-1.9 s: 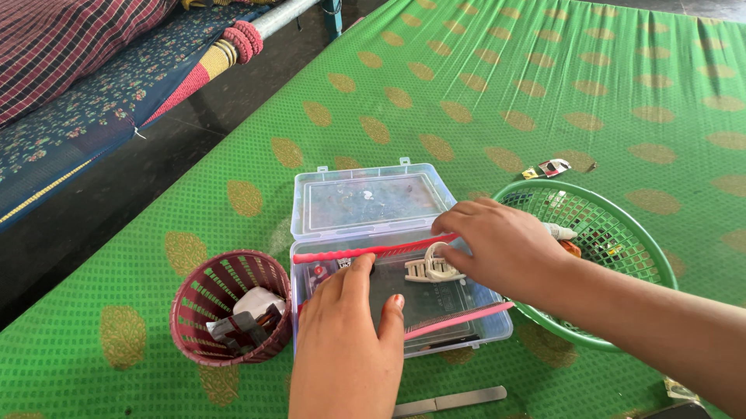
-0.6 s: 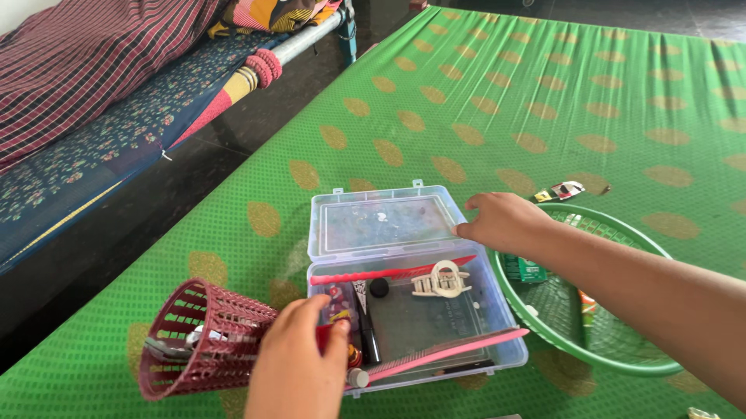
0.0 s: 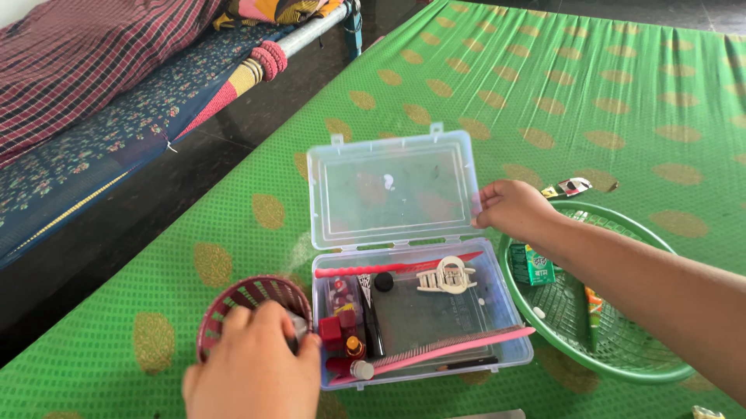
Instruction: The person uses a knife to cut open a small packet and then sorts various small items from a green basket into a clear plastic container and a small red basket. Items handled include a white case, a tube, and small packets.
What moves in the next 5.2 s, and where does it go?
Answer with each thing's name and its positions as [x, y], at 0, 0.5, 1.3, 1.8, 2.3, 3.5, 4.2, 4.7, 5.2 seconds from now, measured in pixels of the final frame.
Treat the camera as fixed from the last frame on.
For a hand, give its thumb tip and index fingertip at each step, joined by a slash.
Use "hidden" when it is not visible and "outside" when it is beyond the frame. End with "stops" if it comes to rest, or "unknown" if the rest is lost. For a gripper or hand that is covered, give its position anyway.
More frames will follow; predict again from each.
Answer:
clear plastic hinged container: [410, 279] [414, 279] [420, 321] [422, 313] [421, 317] [424, 320] stops
small dark red basket: [253, 326] [208, 312] [226, 318] stops
left hand: [311, 345]/[283, 336] [245, 339]/[246, 315] [413, 411]/[390, 312] [378, 388]/[379, 317] [423, 394]/[379, 299] [378, 408]/[385, 317] [362, 398]/[384, 336] [364, 404]/[385, 339] [347, 404]/[385, 346]
right hand: [473, 223]/[473, 202] [497, 224]/[503, 215] [529, 294]/[510, 228] [560, 280]/[523, 234] [500, 333]/[497, 271] [511, 394]/[468, 317] [500, 418]/[471, 319] outside/[467, 320] [508, 405]/[468, 329]

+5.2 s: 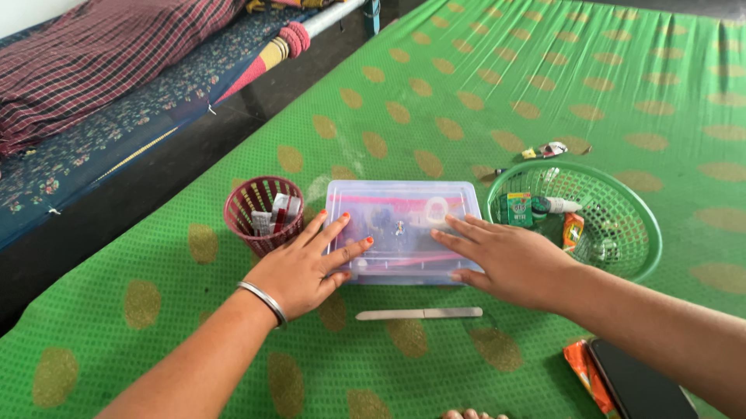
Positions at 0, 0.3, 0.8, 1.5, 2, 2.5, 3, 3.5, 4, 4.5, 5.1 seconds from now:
clear plastic hinged container: [403, 232] [402, 231] [401, 231] [393, 221] [389, 201] stops
small dark red basket: [265, 215] [265, 215] [265, 215] [265, 215] [265, 215] [265, 215] [260, 224] [280, 166] [362, 176] [398, 177] [394, 182]
left hand: [344, 279]/[371, 241] [342, 281]/[370, 242] [362, 278]/[367, 245] [369, 262]/[364, 229] [317, 134]/[284, 120] [325, 206]/[317, 192] [282, 237]/[252, 225] [298, 214]/[280, 210] [353, 233]/[350, 197] [419, 222]/[386, 180] [364, 189]/[352, 175]
right hand: [454, 277]/[431, 231] [458, 278]/[430, 232] [447, 287]/[429, 232] [445, 253]/[424, 210] [438, 134]/[440, 123] [436, 150]/[438, 113] [454, 188]/[454, 162] [456, 183]/[454, 158] [405, 226]/[402, 115] [421, 212]/[423, 120] [401, 226]/[424, 131]

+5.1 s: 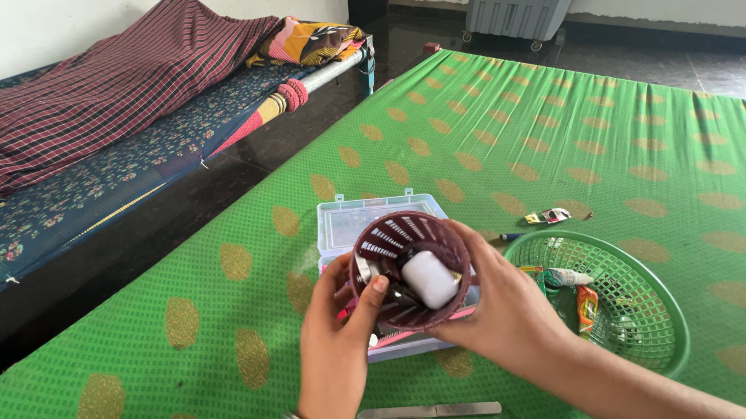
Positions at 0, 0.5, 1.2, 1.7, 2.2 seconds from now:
small dark red basket: [410, 270] [359, 249] [276, 284] [278, 286] [284, 284]
round green basket: [592, 306] [592, 306] [592, 306] [592, 306] [560, 281]
left hand: [379, 281]/[361, 256] [381, 300]/[302, 233] [285, 311]/[237, 266] [285, 307]/[233, 255] [299, 303]/[244, 270]
right hand: [420, 324]/[443, 213] [392, 339]/[422, 227] [420, 305]/[423, 239] [555, 258]/[564, 215] [621, 287]/[614, 291]

